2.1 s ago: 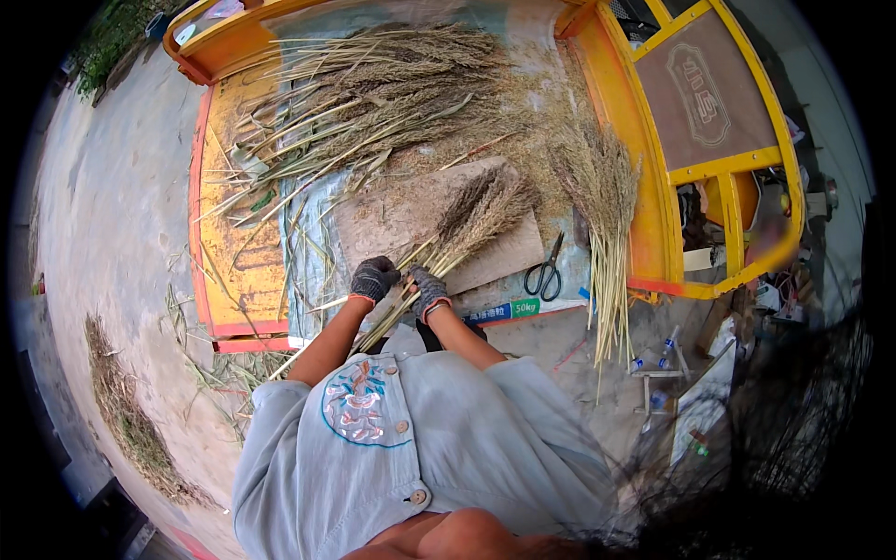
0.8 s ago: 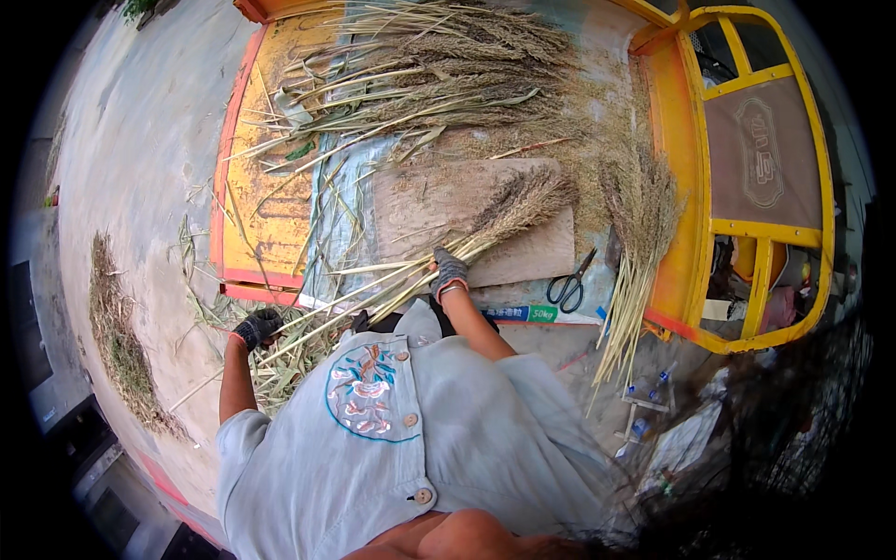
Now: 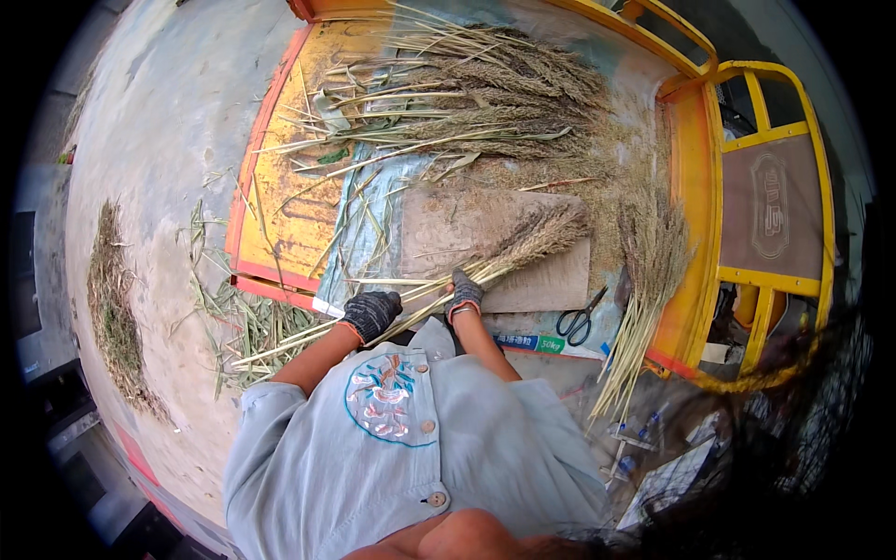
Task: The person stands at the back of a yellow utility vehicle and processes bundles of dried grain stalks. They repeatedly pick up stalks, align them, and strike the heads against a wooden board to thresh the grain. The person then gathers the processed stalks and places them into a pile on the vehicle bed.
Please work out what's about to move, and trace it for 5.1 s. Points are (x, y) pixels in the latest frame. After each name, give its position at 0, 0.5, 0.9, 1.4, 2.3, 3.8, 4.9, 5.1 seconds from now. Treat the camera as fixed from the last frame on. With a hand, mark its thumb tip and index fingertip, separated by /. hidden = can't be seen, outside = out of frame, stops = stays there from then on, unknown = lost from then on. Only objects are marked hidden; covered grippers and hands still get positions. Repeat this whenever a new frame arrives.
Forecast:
thick bundle of brown-headed grain stalks: (498, 263) (505, 262) (512, 271) (518, 274) (511, 258) (514, 258) (679, 266) (662, 286)
left hand: (396, 311)/(389, 309) (235, 331)/(232, 324) (419, 163)/(416, 154) (440, 148)/(439, 146) (451, 281)/(444, 288) (323, 304)/(318, 295) (450, 324)/(440, 317) (440, 331)/(430, 326)
right hand: (455, 270)/(457, 278) (455, 276)/(456, 282) (459, 285)/(449, 288) (465, 286)/(466, 295) (454, 272)/(452, 281) (457, 265)/(454, 277) (660, 303)/(667, 309) (647, 315)/(654, 324)

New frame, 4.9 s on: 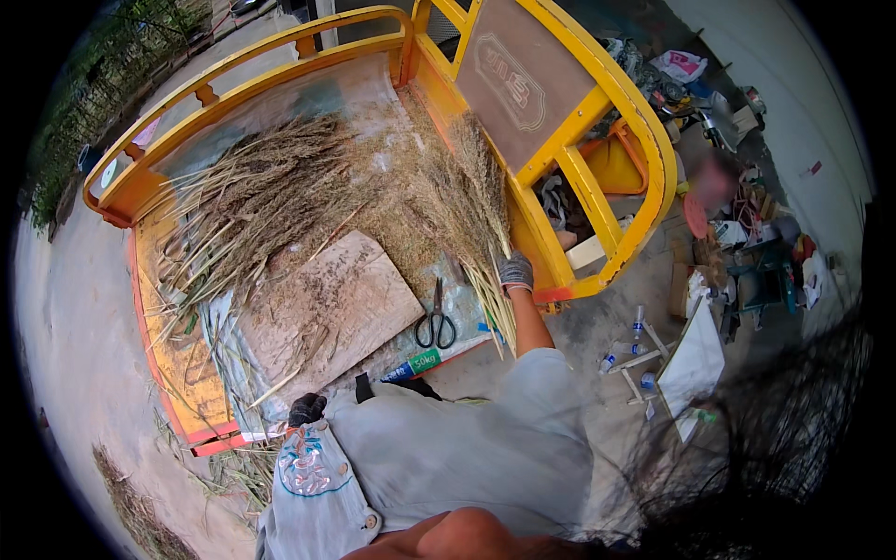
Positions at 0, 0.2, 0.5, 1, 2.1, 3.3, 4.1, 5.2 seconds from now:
thick bundle of brown-headed grain stalks: (493, 210) (500, 237) (496, 236) (495, 236) (495, 236) (495, 236) (495, 236) hidden
thin bundle of grain stalks: hidden hidden hidden hidden (253, 270) (308, 311) (306, 303) (323, 278)
left hand: (324, 397)/(319, 396) (324, 407)/(319, 407) (325, 410)/(321, 409) (299, 380)/(293, 380) (217, 287)/(217, 290) (299, 363)/(299, 362) (296, 349)/(298, 346) (250, 370)/(253, 374)
right hand: (499, 255)/(517, 253) (502, 272)/(523, 272) (498, 272)/(523, 266) (497, 279)/(520, 265) (393, 345)/(403, 346) (310, 317)/(309, 322) (303, 318)/(303, 321) (349, 237)/(350, 247)

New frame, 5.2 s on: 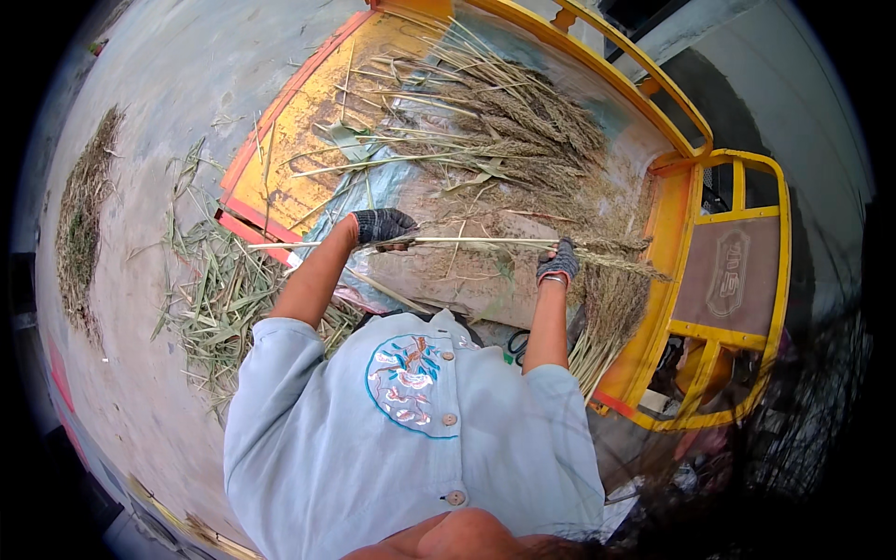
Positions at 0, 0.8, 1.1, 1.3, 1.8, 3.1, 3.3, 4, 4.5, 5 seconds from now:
thin bundle of grain stalks: (539, 248) (516, 235) (509, 243) (505, 241) (508, 240) (532, 240) (524, 236) (535, 244) (541, 240) (542, 240)
left hand: (407, 239)/(405, 244) (484, 253)/(477, 245) (481, 270)/(472, 255) (461, 269)/(456, 258) (463, 263)/(461, 266) (304, 238)/(295, 230) (387, 252)/(384, 241) (415, 264)/(410, 260) (353, 255)/(349, 251) (422, 279)/(419, 278)
right hand: (566, 237)/(559, 243) (483, 248)/(480, 246) (480, 248)/(479, 244) (485, 243)/(485, 240) (491, 243)/(489, 245) (540, 228)/(537, 230) (536, 227)/(532, 230) (539, 234)/(536, 240) (552, 230)/(547, 234) (534, 229)/(532, 234)

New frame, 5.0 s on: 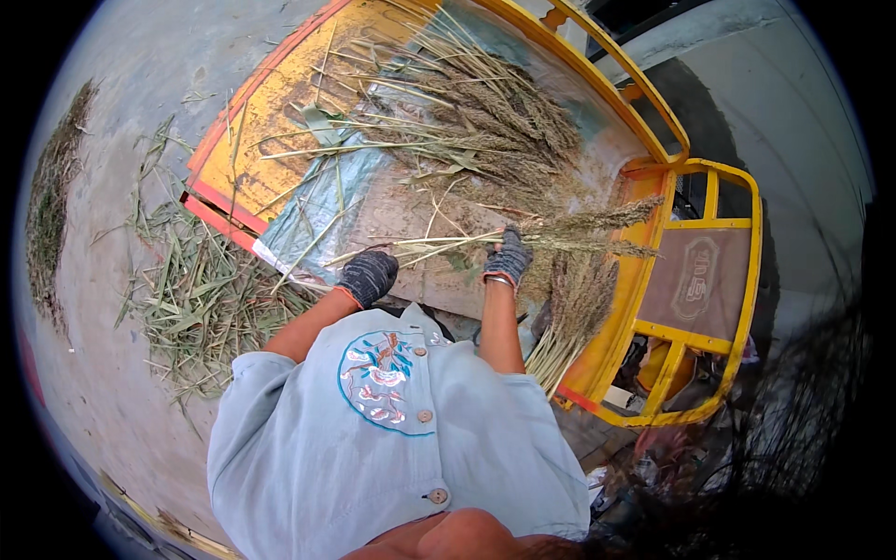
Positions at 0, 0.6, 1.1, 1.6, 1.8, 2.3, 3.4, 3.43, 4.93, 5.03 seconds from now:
thin bundle of grain stalks: (515, 238) (509, 232) (537, 239) (513, 234) (513, 243) (492, 242) (496, 250) (490, 249) (465, 264) (465, 264)
black scissors: (506, 337) (506, 337) (506, 337) (506, 337) (506, 337) (506, 337) (506, 337) (506, 337) (468, 348) (415, 357)
left hand: (392, 272)/(388, 270) (390, 284)/(388, 280) (288, 293)/(286, 290) (386, 245)/(385, 226) (406, 248)/(404, 237) (393, 245)/(388, 239) (361, 296)/(357, 293) (359, 300)/(355, 298) (329, 326)/(325, 333) (327, 327)/(325, 334)
right hand: (507, 226)/(505, 231) (500, 223)/(499, 226) (544, 223)/(541, 227) (525, 222)/(520, 225) (524, 230)/(520, 234) (498, 231)/(495, 236) (503, 240)/(499, 246) (497, 240)/(493, 245) (451, 345)/(451, 341) (405, 356)/(406, 349)

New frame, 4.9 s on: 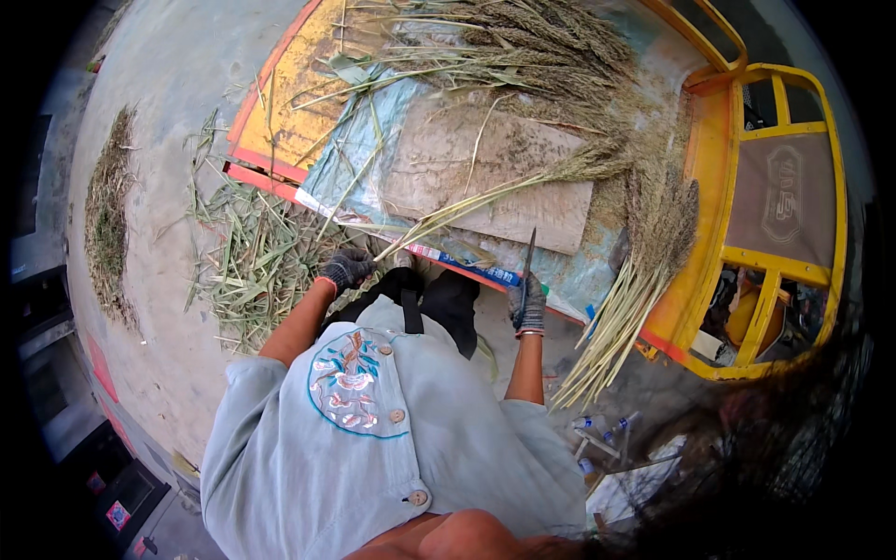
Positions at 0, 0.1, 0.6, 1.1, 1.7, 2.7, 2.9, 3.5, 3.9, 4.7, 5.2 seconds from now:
thin bundle of grain stalks: (521, 183) (521, 183) (520, 186) (514, 184) (520, 181) (563, 173) (550, 177) (679, 183) (664, 273) (667, 257) hidden
black scissors: (526, 274) (462, 282) (400, 284) (404, 282) (455, 301) (583, 276) stops
left hand: (373, 264)/(369, 272) (372, 266)/(369, 273) (381, 270)/(379, 277) (381, 276)/(379, 280) (325, 253)/(318, 246) (465, 213)/(457, 210) (469, 220)/(457, 215) (372, 248)/(365, 245) (366, 244)/(355, 240) (342, 196)/(328, 196) (462, 79)/(455, 61)
right hand: (516, 283)/(518, 279) (463, 296)/(465, 288) (397, 284)/(394, 279) (404, 285)/(404, 279) (447, 308)/(461, 293) (536, 227)/(535, 229) (523, 170)/(509, 174) (659, 194)/(653, 199) (648, 290)/(648, 297) (626, 272)/(639, 276) (526, 194)/(519, 201)

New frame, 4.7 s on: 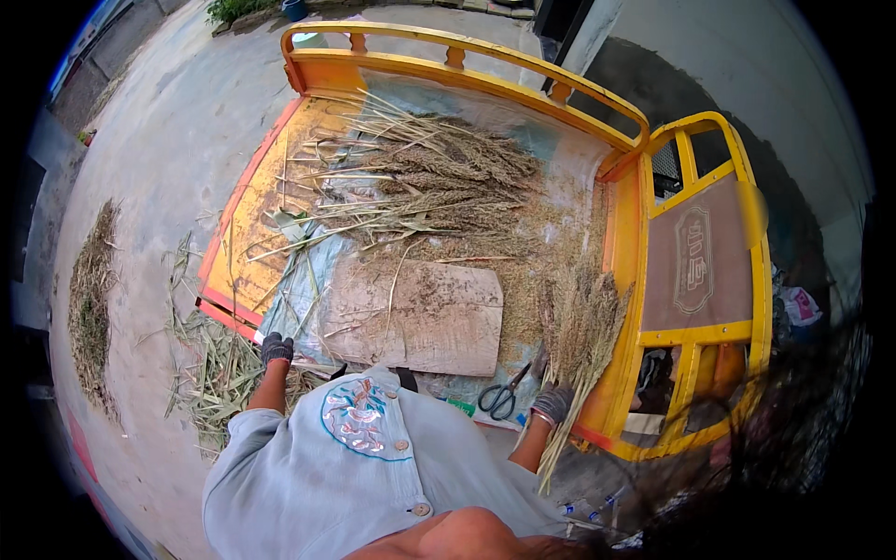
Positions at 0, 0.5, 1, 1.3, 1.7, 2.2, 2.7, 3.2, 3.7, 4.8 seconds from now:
leafy bundle of grain stalks: (392, 220) (392, 220) (416, 205) (415, 196) (399, 244) (387, 242) (417, 258) (423, 253) (425, 261) (419, 248)
left hand: (290, 340)/(279, 339) (380, 231)/(374, 214) (379, 213)/(380, 213) (372, 241)/(373, 236) (359, 301)/(357, 304) (340, 299)/(339, 296) (373, 309)/(375, 305) (374, 303)/(373, 302) (362, 305)/(362, 301) (388, 282)/(392, 275)
right hand: (547, 381)/(563, 380) (448, 327)/(442, 334) (448, 333)/(445, 341) (446, 326)/(446, 330) (411, 290)/(408, 294) (402, 286)/(403, 276) (397, 292)/(393, 286) (395, 286)/(390, 291) (436, 269)/(430, 273) (386, 292)/(382, 295)

